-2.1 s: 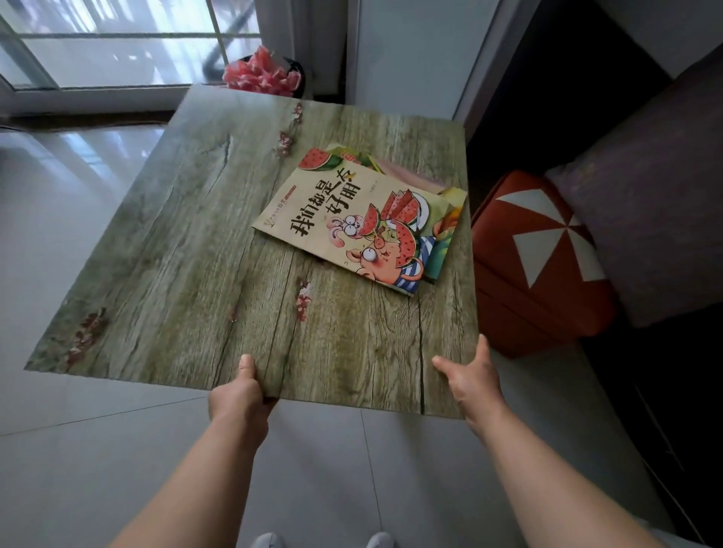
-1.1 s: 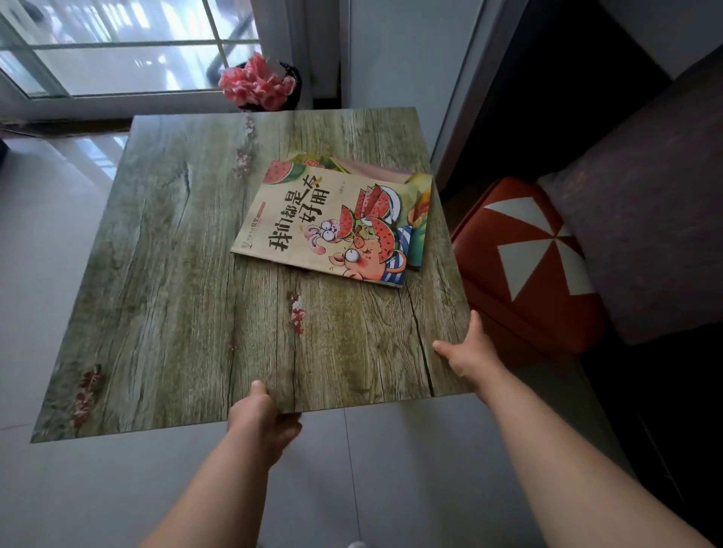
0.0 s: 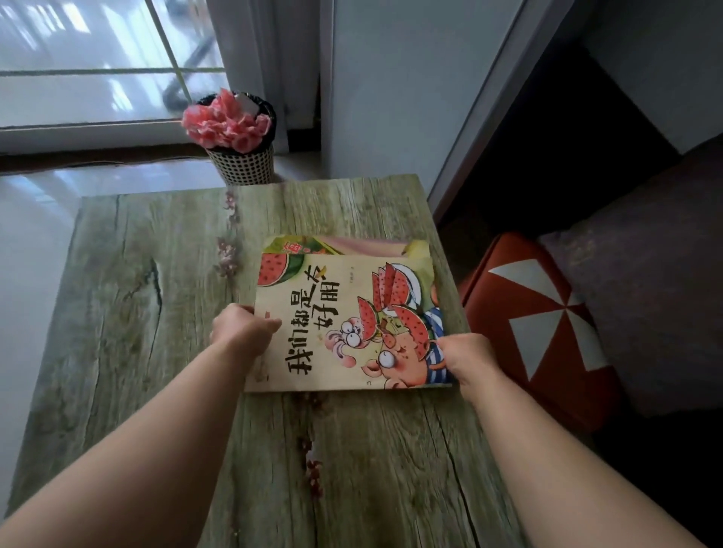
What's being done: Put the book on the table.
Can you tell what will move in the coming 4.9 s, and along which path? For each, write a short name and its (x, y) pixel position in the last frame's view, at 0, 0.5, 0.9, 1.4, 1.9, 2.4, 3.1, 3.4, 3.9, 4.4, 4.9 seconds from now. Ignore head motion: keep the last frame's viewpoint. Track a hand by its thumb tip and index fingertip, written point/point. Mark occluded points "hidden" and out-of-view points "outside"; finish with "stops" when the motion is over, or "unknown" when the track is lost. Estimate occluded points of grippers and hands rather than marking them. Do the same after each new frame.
watermelon cartoon picture book: (348, 321) (358, 293) (363, 331) (366, 397) (356, 383) (299, 377) stops
red stool with white pinwheel pattern: (544, 325) (544, 325) (544, 325) (544, 325) (544, 325) (544, 325) (532, 323) (524, 325) (527, 325) (540, 340) (542, 340)
gray-purple cushion: (655, 282) (655, 282) (655, 282) (655, 282) (655, 282) (655, 282) (655, 282) (693, 291) (688, 288) (694, 279) (701, 257)
left hand: (283, 320)/(266, 321) (288, 306)/(280, 300) (272, 371)/(283, 367) (300, 478)/(301, 481) (328, 461)/(305, 458) (532, 348)/(515, 331) (488, 303)/(457, 296) (481, 296)/(463, 301) (493, 293)/(471, 298) (530, 321)/(467, 336) (537, 322)/(482, 315)
right hand: (435, 350)/(433, 353) (443, 307)/(453, 292) (474, 358)/(474, 342) (500, 450)/(499, 427) (512, 441)/(514, 407) (649, 411)/(637, 398) (619, 373)/(644, 398) (619, 363)/(634, 378) (626, 355)/(610, 361) (633, 344)/(627, 348) (645, 338)/(636, 352)

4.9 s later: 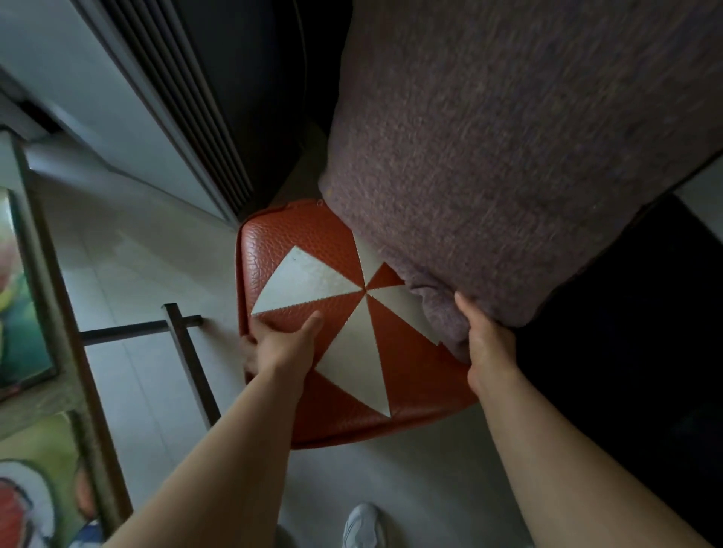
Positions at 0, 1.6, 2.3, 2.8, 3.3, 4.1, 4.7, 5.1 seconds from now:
wood-grain square table: (45, 401) (45, 401) (45, 401) (45, 401) (45, 401) (45, 401) outside outside
red stool with white pinwheel pattern: (352, 319) (326, 311) stops
gray-purple cushion: (497, 147) (516, 149) (535, 135) (536, 127) (509, 113) stops
left hand: (315, 308)/(252, 315) (287, 293)/(266, 296) (458, 179)/(425, 187) (372, 248)/(368, 265) (168, 392)/(178, 412) outside outside outside
right hand: (455, 289)/(467, 301) (433, 309)/(442, 319) (521, 283)/(553, 265) (433, 320)/(439, 321) (265, 439)/(273, 446) outside outside outside

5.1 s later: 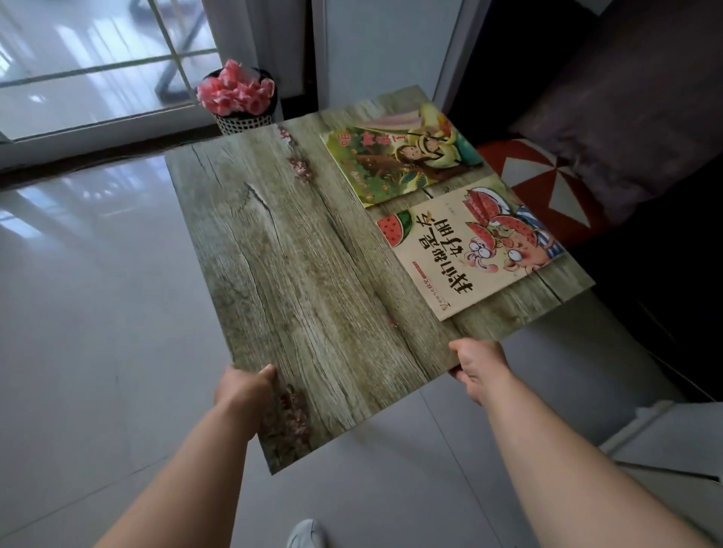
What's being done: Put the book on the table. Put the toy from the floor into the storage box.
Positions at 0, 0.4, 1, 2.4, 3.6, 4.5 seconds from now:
wood-grain square table: (356, 249) (354, 249) (338, 237) (338, 237) (338, 237) hidden
left hand: (277, 363)/(262, 371) (274, 366)/(238, 378) (441, 314)/(431, 331) unknown
right hand: (451, 356)/(453, 357) (453, 359)/(458, 358) (614, 343)/(609, 341) unknown

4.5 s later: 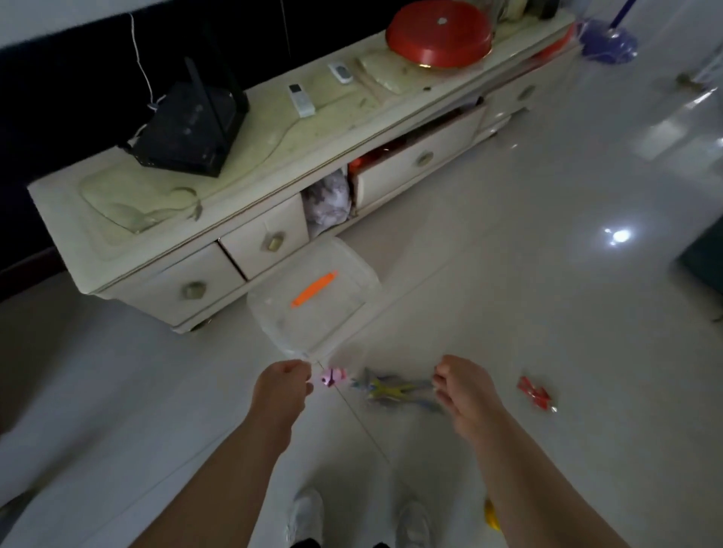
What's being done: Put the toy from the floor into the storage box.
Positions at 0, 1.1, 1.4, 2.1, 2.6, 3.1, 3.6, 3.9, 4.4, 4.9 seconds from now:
clear lid with orange handle: (314, 289) (341, 296) (365, 295) (487, 333) (461, 326) stops
light pink animal toy: (333, 376) (333, 376) (333, 376) (333, 376) (333, 376) (336, 376) (338, 376) (341, 375) (389, 338) (330, 295)
gray and yellow action figure: (390, 390) (390, 390) (390, 390) (390, 390) (390, 390) (390, 390) (389, 389) (395, 386) (432, 339) (385, 296)
left hand: (305, 366)/(314, 372) (293, 325)/(281, 321) (310, 313)/(299, 304) (446, 329)/(451, 326) (433, 336)/(432, 337) (396, 366)/(387, 347) (335, 395)/(335, 364) (343, 385)/(339, 365) (396, 356)/(391, 342) (340, 313)/(330, 301)
right hand: (438, 373)/(437, 369) (388, 304)/(398, 301) (415, 315)/(422, 315) (513, 374)/(515, 376) (482, 367)/(481, 366) (403, 387)/(405, 365) (381, 406)/(372, 369) (386, 398)/(388, 372) (418, 352)/(438, 332) (374, 313)/(395, 283)

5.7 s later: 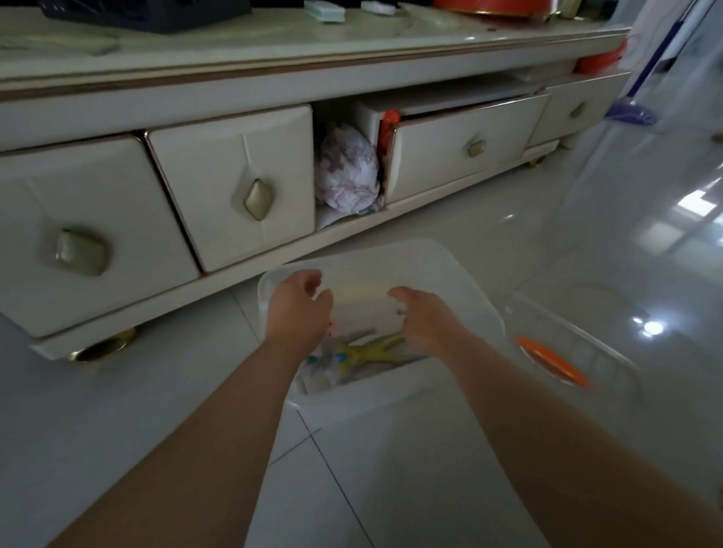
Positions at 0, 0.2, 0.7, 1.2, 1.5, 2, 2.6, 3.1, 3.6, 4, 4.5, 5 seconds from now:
pink and yellow small toy: outside outside outside outside (646, 540) (614, 488) (407, 276) (409, 320) stops
red action figure: outside outside outside outside outside (692, 498) (479, 287) (436, 320) stops
left hand: (327, 289)/(317, 272) (422, 294)/(415, 277) (673, 469)/(649, 434) outside/(680, 525) outside/(660, 533) (647, 523)/(633, 491) (453, 282)/(421, 284) (516, 322)/(512, 305) outside outside outside outside
right hand: (413, 314)/(389, 284) (461, 317)/(443, 287) outside outside outside (705, 516)/(701, 506) (494, 302)/(504, 286) (577, 364)/(570, 347) outside outside unknown

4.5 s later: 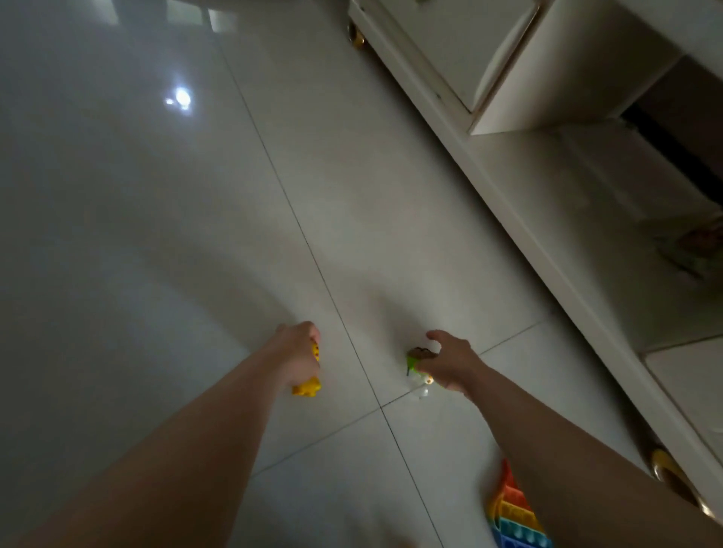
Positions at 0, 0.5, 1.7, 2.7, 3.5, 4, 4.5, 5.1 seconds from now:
clear plastic storage box: hidden hidden outside outside (193, 208) (251, 189) stops
yellow animal toy: (308, 371) (174, 318) (268, 190) (268, 190) (268, 190) (268, 190) (268, 190) hidden
green big-eyed toy: (420, 367) (245, 300) (316, 216) (316, 216) (316, 216) (316, 216) (316, 216) hidden
left hand: (308, 362)/(318, 343) (155, 315)/(158, 290) unknown
right hand: (411, 365)/(424, 335) (229, 313)/(238, 291) outside outside (303, 220)/(306, 226) (374, 203)/(385, 216) (537, 302)/(538, 299) outside/(582, 546)

